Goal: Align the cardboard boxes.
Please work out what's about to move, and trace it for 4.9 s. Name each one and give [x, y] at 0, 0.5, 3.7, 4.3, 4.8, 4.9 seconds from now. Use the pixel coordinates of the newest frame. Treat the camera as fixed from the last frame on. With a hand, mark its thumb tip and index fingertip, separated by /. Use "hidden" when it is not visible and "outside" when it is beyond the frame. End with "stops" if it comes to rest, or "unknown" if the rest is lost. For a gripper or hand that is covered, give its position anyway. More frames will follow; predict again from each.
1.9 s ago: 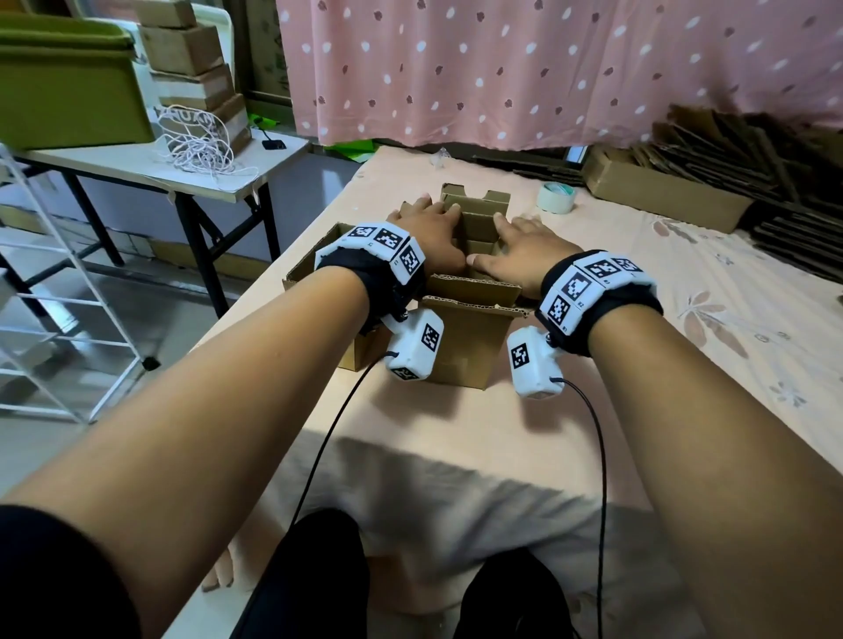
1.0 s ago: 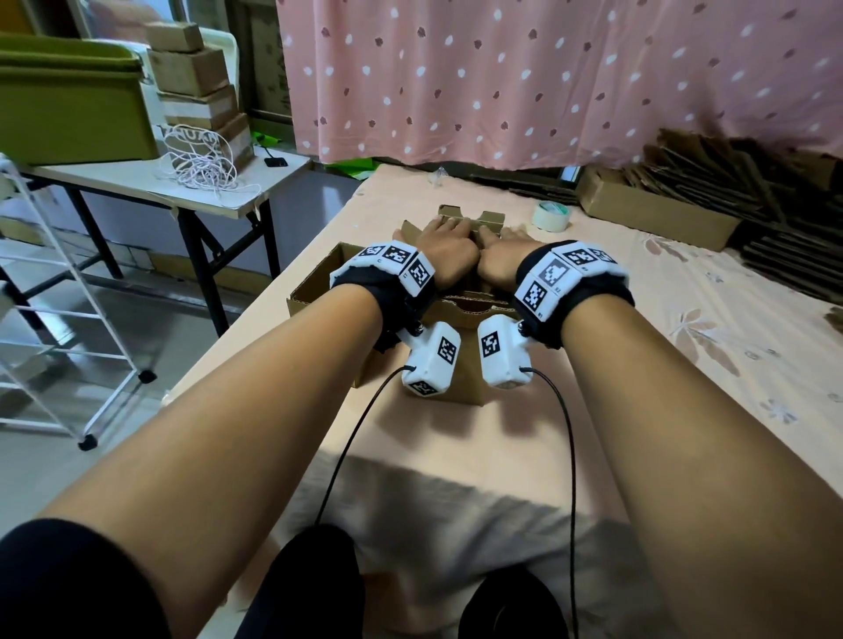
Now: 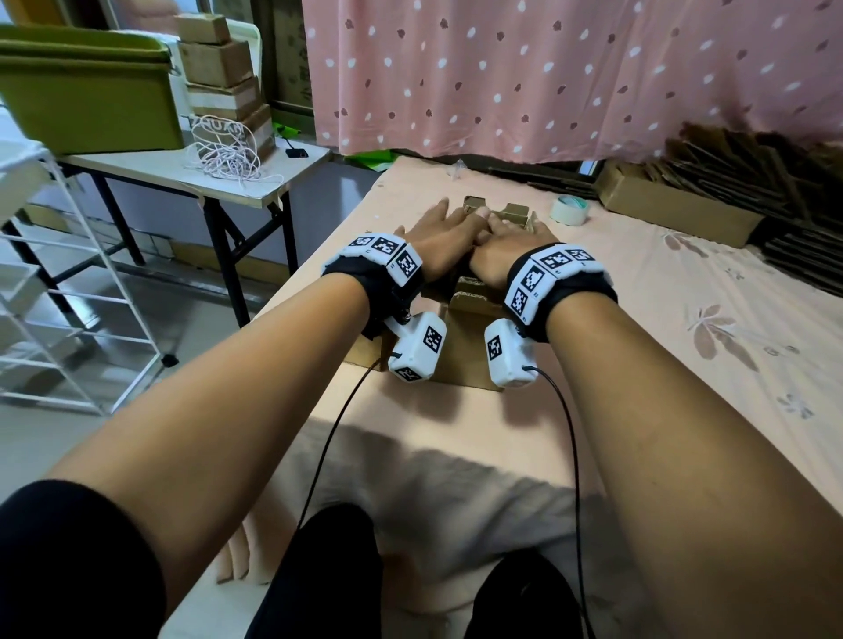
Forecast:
smaller open cardboard box: [365, 323] [383, 294] [516, 187] [508, 220] stops
left hand: [480, 213]/[466, 207] [391, 262]/[374, 211] [546, 47]/[498, 144] [540, 111]/[492, 174] [536, 127]/[509, 161] [534, 121]/[510, 153]
right hand: [467, 250]/[472, 223] [468, 246]/[473, 233] [567, 170]/[546, 196] [551, 189]/[536, 218] [564, 179]/[556, 213] [569, 171]/[561, 205]

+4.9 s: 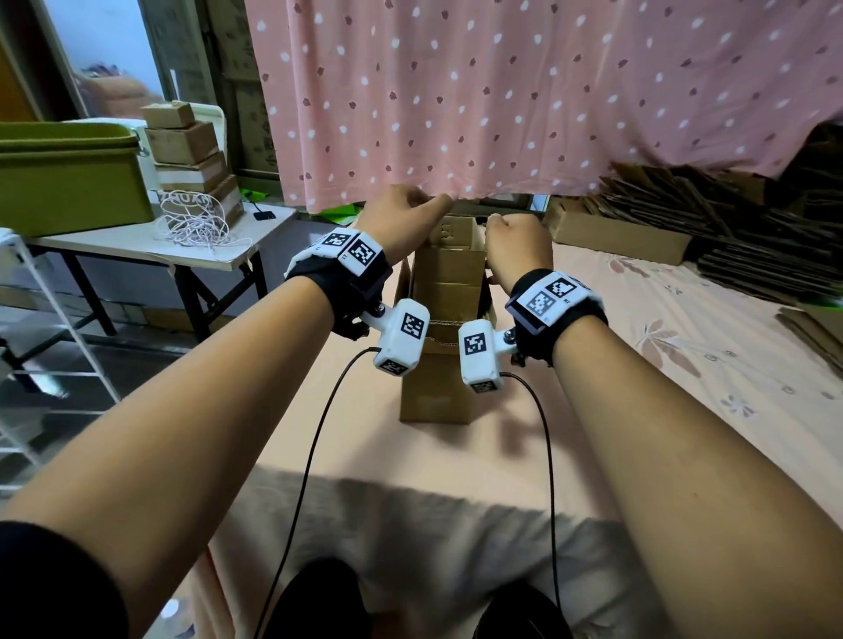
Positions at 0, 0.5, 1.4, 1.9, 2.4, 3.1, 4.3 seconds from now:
smaller open cardboard box: [447, 274] [448, 275] [447, 291] [445, 297] [443, 300] [444, 309] [443, 297]
left hand: [456, 188]/[443, 212] [463, 160]/[460, 179] [451, 220]/[455, 227] [439, 242]/[432, 237] [437, 245]/[433, 240] [438, 259]/[436, 254] [426, 282]/[424, 274]
right hand: [495, 223]/[492, 251] [457, 207]/[453, 216] [444, 253]/[450, 227] [442, 254]/[448, 236] [447, 259]/[452, 242] [442, 270]/[451, 254] [440, 295]/[457, 282]

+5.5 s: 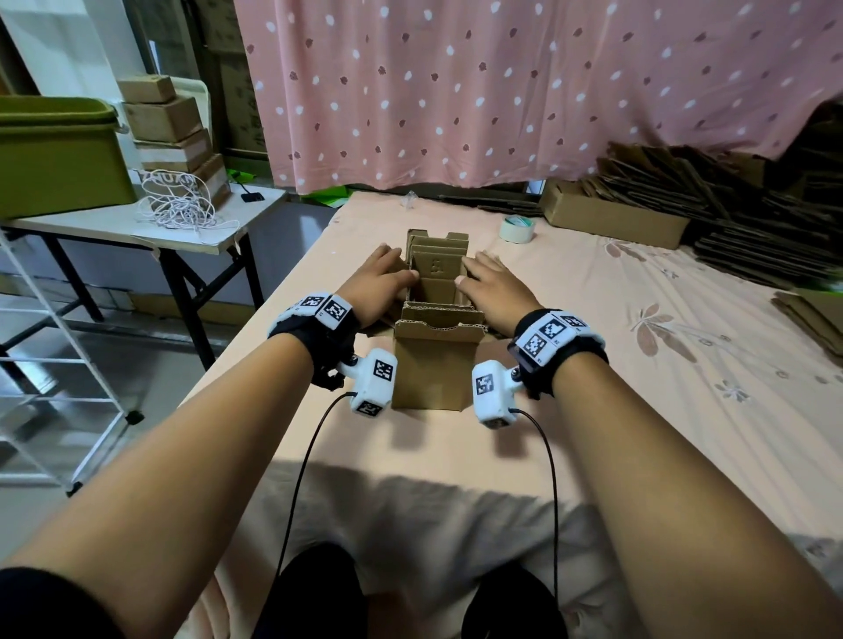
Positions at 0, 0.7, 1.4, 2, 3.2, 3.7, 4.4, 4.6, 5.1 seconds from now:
large open cardboard box: [436, 329] [436, 329] [436, 329] [452, 300] [434, 296] [459, 304] stops
smaller open cardboard box: [437, 285] [437, 285] [437, 285] [454, 264] [432, 277] [452, 291] [453, 293] [452, 295] [462, 299]
left hand: [418, 270]/[413, 268] [354, 238]/[382, 260] [388, 221]/[403, 240] [439, 273]/[442, 274] [410, 271]/[404, 230] [401, 287]/[391, 269] [405, 303]/[394, 284] [404, 305]/[392, 286] [415, 306]/[394, 289]
right hand: [459, 277]/[464, 258] [502, 253]/[481, 263] [511, 246]/[489, 259] [466, 286]/[468, 269] [476, 274]/[449, 242] [551, 263]/[555, 259] [514, 285]/[486, 295] [497, 274]/[497, 280] [522, 320]/[519, 307]

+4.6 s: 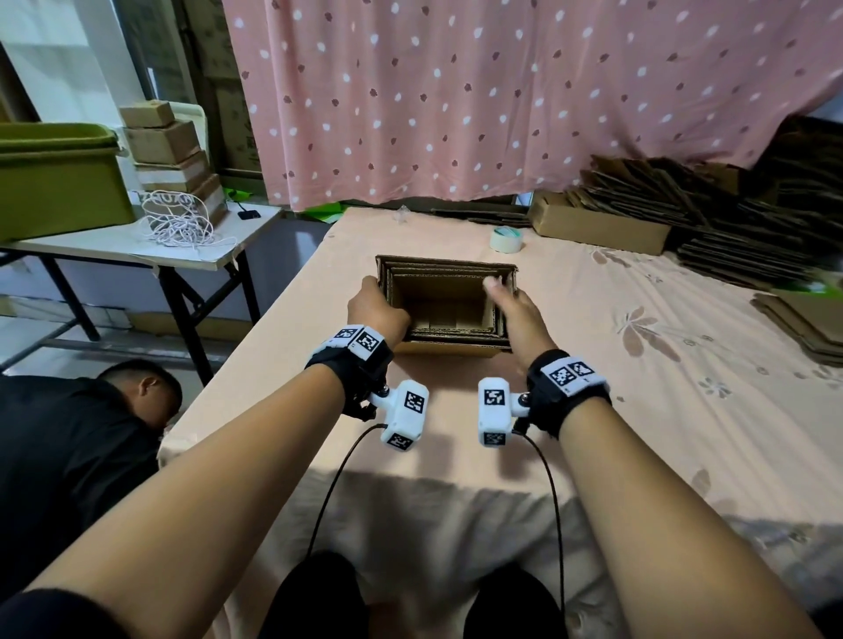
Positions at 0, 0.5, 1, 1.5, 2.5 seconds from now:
smaller open cardboard box: [443, 302] [452, 305] [449, 313] [451, 284] [449, 263]
left hand: [398, 313]/[386, 294] [409, 313]/[388, 298] [397, 318]/[388, 304] [410, 296]/[398, 291] [374, 260]/[405, 273]
right hand: [485, 280]/[486, 286] [511, 324]/[507, 312] [503, 331]/[505, 314] [486, 302]/[500, 301] [528, 276]/[503, 284]

